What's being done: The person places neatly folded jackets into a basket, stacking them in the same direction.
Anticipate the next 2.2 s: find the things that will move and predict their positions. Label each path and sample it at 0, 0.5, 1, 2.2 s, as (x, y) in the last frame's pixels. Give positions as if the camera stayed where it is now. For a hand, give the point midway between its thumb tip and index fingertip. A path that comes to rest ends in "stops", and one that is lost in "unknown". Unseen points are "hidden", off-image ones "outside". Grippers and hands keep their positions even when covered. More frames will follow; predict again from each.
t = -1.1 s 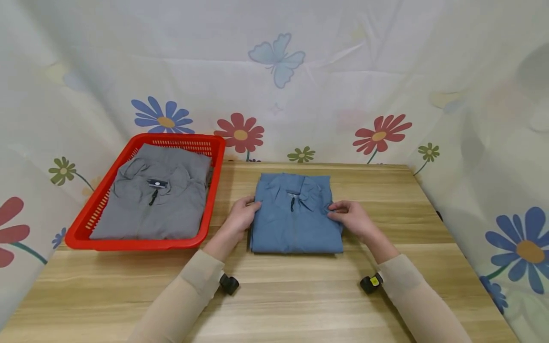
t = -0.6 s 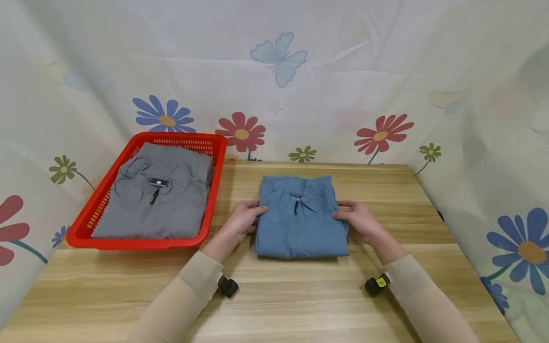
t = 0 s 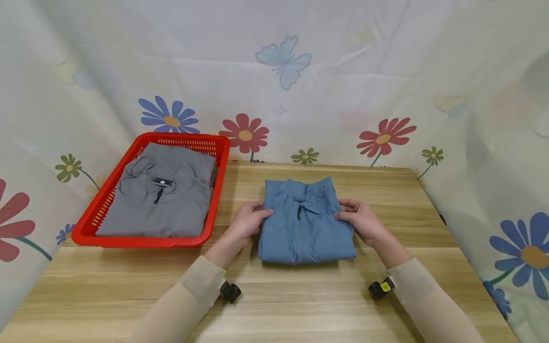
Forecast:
folded blue jacket: (305, 222) (301, 218) (293, 216) (259, 200)
left hand: (265, 204) (261, 200) (251, 199) (216, 177)
right hand: (329, 206) (326, 201) (318, 197) (290, 180)

